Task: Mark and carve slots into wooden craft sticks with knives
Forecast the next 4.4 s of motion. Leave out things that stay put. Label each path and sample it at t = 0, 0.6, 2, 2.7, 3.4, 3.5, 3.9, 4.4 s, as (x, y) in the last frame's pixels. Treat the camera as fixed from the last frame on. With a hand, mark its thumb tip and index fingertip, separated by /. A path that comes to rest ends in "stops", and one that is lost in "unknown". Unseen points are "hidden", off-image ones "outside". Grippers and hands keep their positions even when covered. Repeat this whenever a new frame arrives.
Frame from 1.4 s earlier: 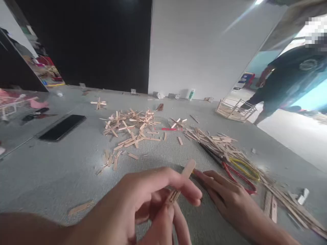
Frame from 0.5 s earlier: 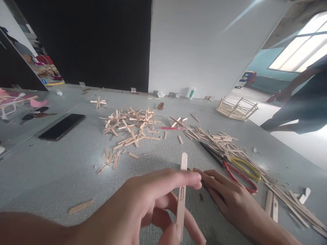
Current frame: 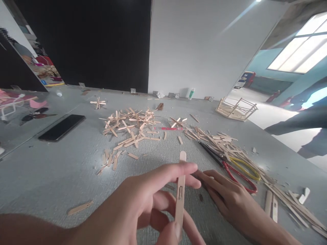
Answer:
slotted wooden craft stick: (180, 193) (178, 186) (173, 196) (174, 199) stops
yellow and black utility knife: (207, 184) (206, 183) (210, 197) (201, 213) (203, 211) (203, 211) (206, 213) hidden
left hand: (191, 239)/(196, 172) (182, 209)/(201, 169) (174, 210)/(184, 183) (182, 225)/(181, 184) (183, 228)/(181, 182) (183, 228)/(180, 182) (183, 229)/(180, 183) (183, 231)/(181, 183)
right hand: (210, 184)/(194, 170) (209, 183)/(193, 170) (215, 202)/(197, 184) (209, 220)/(189, 199) (211, 217)/(188, 204) (212, 218)/(188, 203) (218, 217)/(189, 200) unknown

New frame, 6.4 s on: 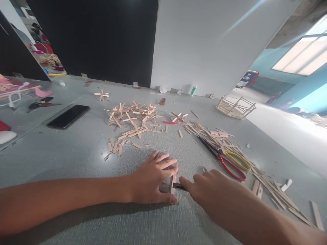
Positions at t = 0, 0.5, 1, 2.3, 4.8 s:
yellow and black utility knife: (182, 186) (200, 197) hidden hidden (181, 189)
left hand: (179, 206)/(179, 172) (181, 207)/(180, 171) (179, 207)/(180, 177) (176, 201)/(179, 176) (181, 207)/(179, 170)
right hand: (201, 187)/(195, 193) (214, 207)/(186, 184) (185, 187)/(192, 201) (186, 200)/(186, 204) (203, 195)/(185, 188)

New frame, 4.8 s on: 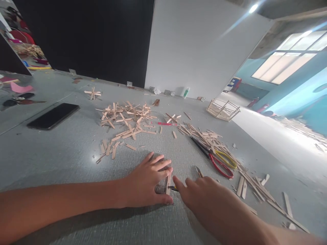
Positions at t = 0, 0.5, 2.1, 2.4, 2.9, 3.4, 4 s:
left hand: (176, 207)/(174, 171) (176, 206)/(174, 170) (172, 203)/(175, 171) (175, 205)/(174, 169) (174, 205)/(174, 171) (173, 203)/(173, 175) (171, 192)/(172, 176)
right hand: (196, 194)/(180, 188) (195, 192)/(182, 191) (176, 196)/(178, 202) (186, 199)/(180, 202) (186, 196)/(183, 202) (185, 191)/(181, 195) (174, 175)/(176, 184)

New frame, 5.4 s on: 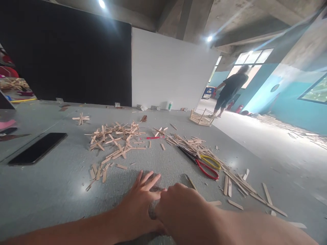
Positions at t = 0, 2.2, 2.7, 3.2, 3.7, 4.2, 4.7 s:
slotted wooden craft stick: hidden hidden (163, 207) (158, 201) (154, 195) (154, 186) (155, 188)
yellow and black utility knife: hidden hidden (170, 212) (169, 204) (168, 196) (196, 169) (198, 165)

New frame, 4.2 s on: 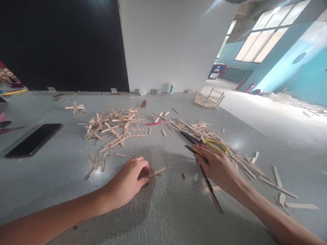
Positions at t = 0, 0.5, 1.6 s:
left hand: (146, 177)/(147, 179) (146, 176)/(146, 182) (159, 171)/(150, 191)

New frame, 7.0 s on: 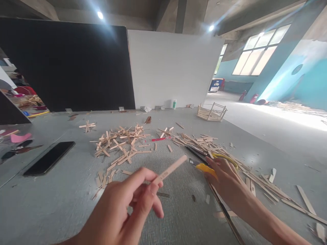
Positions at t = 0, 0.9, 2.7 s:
slotted wooden craft stick: (165, 175) (165, 193) (168, 205)
left hand: (158, 181)/(162, 200) (168, 194)/(167, 211) (168, 221)/(174, 195)

